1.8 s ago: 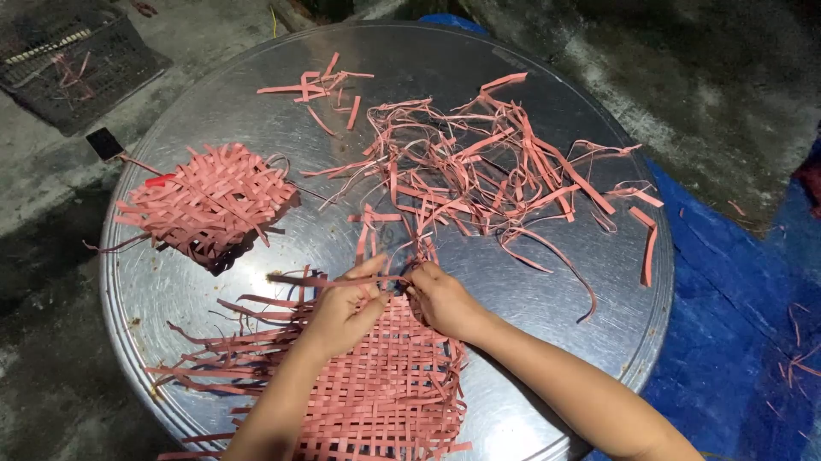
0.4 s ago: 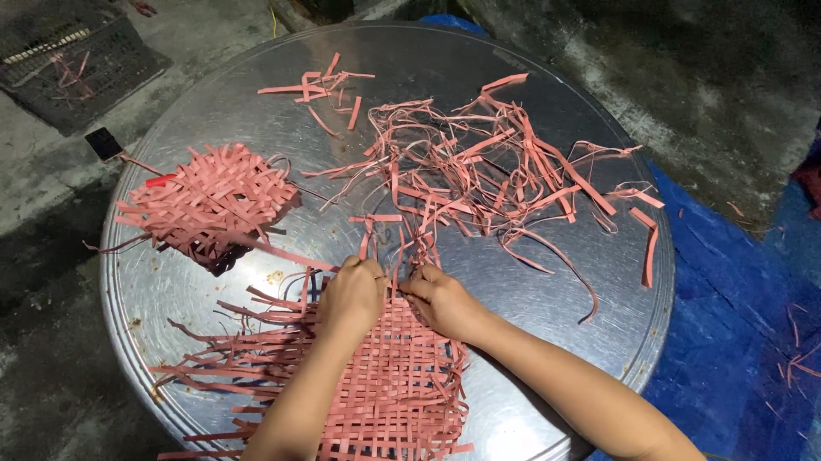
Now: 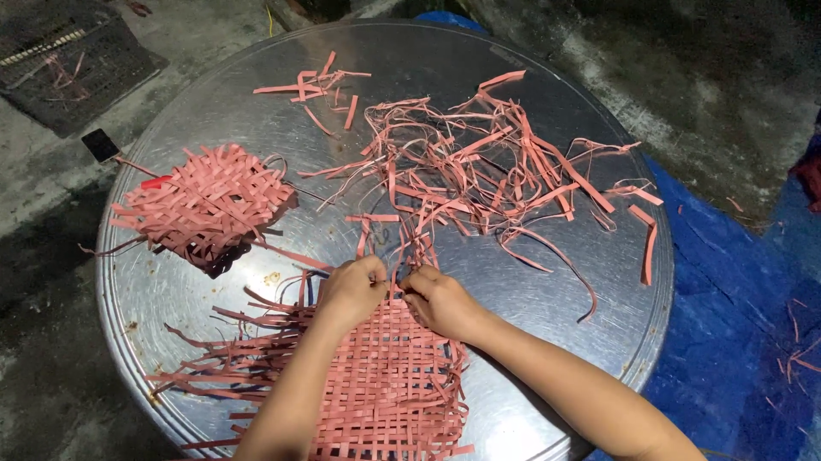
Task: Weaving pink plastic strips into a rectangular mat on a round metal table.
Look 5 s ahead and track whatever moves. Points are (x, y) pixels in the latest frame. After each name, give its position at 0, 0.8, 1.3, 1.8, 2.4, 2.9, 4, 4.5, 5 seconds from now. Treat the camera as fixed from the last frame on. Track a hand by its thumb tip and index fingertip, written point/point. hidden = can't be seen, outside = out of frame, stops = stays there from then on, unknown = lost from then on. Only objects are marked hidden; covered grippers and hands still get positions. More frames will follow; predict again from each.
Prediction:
pink plastic weaving strip: (333, 270) (345, 282) (345, 284) (325, 279) (366, 270) (395, 263) (399, 249) (395, 252) (396, 257)
left hand: (385, 291)/(388, 290) (385, 306)/(377, 306) (374, 299)/(369, 295) (350, 298)/(357, 296) (395, 300)/(410, 292) (385, 255)/(365, 250) (391, 281)/(391, 279) (376, 305)/(376, 284) (373, 292)/(375, 285)
right hand: (408, 296)/(403, 290) (412, 297)/(410, 290) (379, 285)/(380, 283) (387, 294)/(385, 283) (386, 296)/(375, 277) (386, 294)/(391, 287) (385, 290)/(385, 284) (383, 284)/(379, 279) (384, 287)/(383, 285)

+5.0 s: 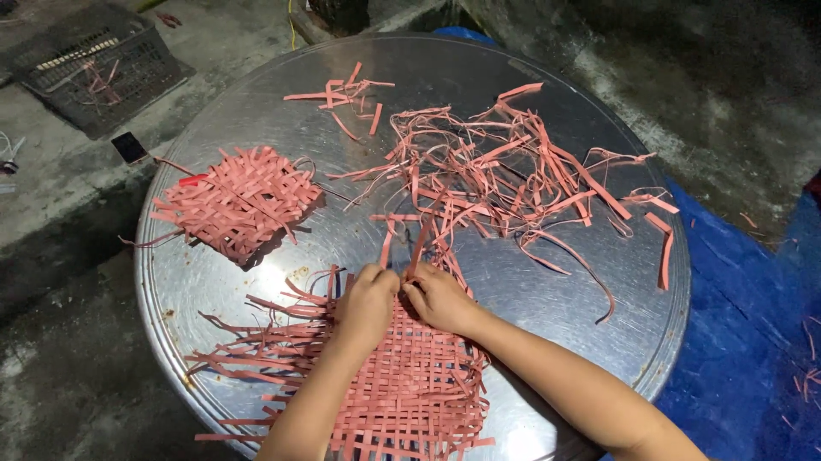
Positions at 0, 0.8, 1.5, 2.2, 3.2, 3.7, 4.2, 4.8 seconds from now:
pink plastic weaving strip: (416, 256) (374, 269) (366, 292) (361, 294) (354, 274) (361, 290) stops
left hand: (393, 289)/(394, 283) (393, 298)/(397, 294) (380, 305)/(384, 299) (359, 310)/(353, 314) (364, 296)/(364, 294) (358, 304)/(366, 298) (362, 343)/(348, 318) (341, 328)/(339, 318)
right hand: (404, 285)/(402, 283) (403, 293)/(406, 290) (405, 299)/(404, 301) (373, 298)/(372, 288) (373, 290)/(380, 286) (369, 295)/(375, 287) (372, 297)/(368, 276) (363, 297)/(354, 283)

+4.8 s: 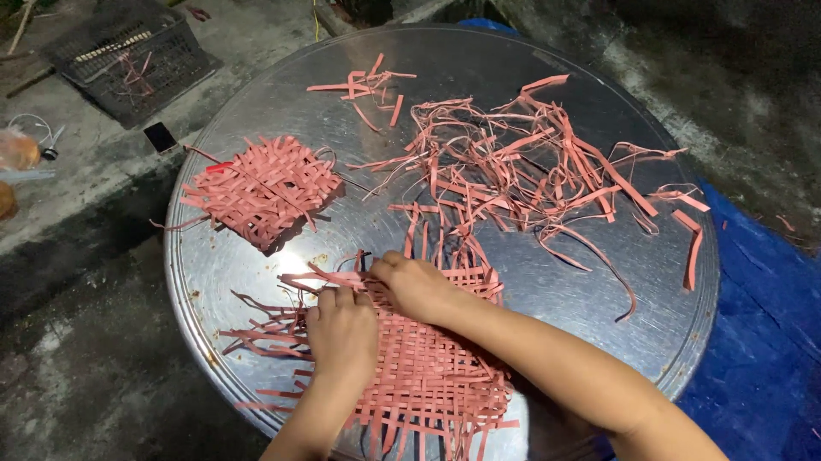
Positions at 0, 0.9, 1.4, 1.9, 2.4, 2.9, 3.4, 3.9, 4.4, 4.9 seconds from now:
pink plastic weaving strip: (382, 279) (387, 275) (389, 274) (392, 273) (394, 273) (391, 273) (387, 276) (394, 278) (398, 277) (400, 280)
left hand: (359, 314)/(357, 305) (372, 307)/(349, 283) (374, 306)/(352, 284) (375, 308)/(360, 284) (366, 284)/(360, 278) (368, 288)/(366, 284) (362, 293)/(357, 274) (393, 303)/(383, 292) (437, 302)/(428, 279) (431, 302)/(427, 279)
right hand: (381, 285)/(373, 272) (370, 276)/(373, 270) (371, 274)/(376, 270) (369, 273)/(373, 270) (369, 274)/(373, 272) (374, 270)/(375, 268) (371, 274)/(372, 278) (441, 259)/(444, 262) (497, 273)/(496, 269) (488, 281)/(491, 287)

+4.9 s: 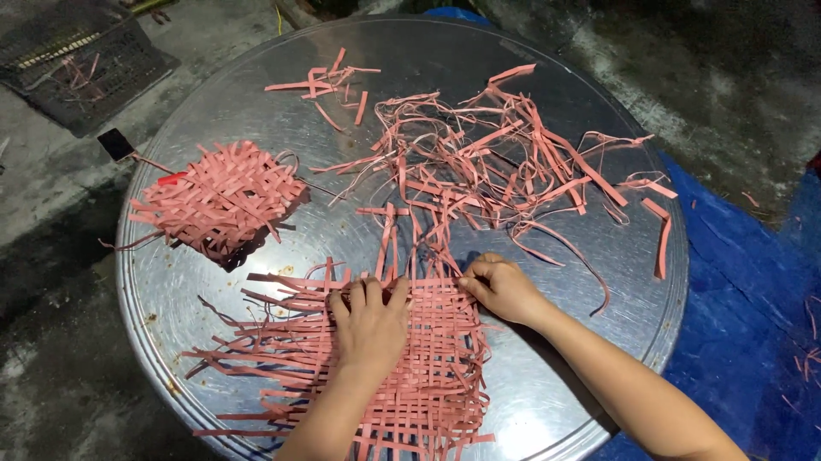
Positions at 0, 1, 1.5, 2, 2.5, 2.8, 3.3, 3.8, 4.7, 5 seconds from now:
large pink woven mat: (394, 361) (394, 367) (394, 368) (380, 363) (381, 365) (370, 353) (375, 360) (380, 357) (387, 350) (383, 346)
left hand: (405, 305)/(400, 282) (402, 308)/(399, 286) (398, 328)/(399, 292) unknown
right hand: (462, 280)/(466, 286) (459, 312)/(462, 287) (459, 292)/(470, 275) (410, 305)/(402, 285) (422, 313)/(406, 279) (420, 340)/(421, 313) (413, 327)/(410, 322) (386, 284)/(377, 262) (405, 326)/(401, 297) (507, 212)/(503, 209)

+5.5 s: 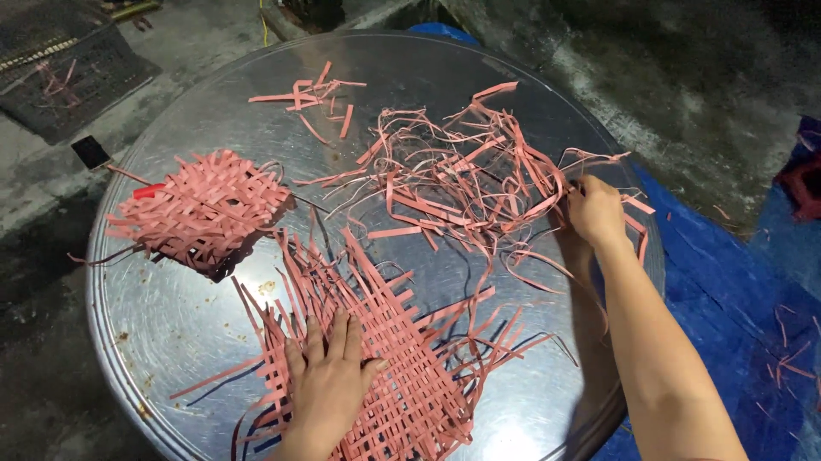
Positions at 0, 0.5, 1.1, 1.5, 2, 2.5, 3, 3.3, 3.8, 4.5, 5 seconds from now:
left hand: (384, 359)/(355, 319) (384, 361)/(354, 321) (384, 360)/(354, 320) (381, 363)/(354, 320) (382, 361)/(354, 320) (382, 366)/(344, 326) (374, 365)/(332, 334) stops
right hand: (575, 193)/(579, 187) (565, 181)/(567, 163) (432, 247)/(422, 246) (396, 287)/(391, 286) (402, 287)/(376, 286) (398, 288)/(385, 293) (359, 342)/(340, 330) (361, 319)/(351, 306) (349, 326)/(345, 309) (353, 327)/(353, 317) (366, 325)/(352, 316)

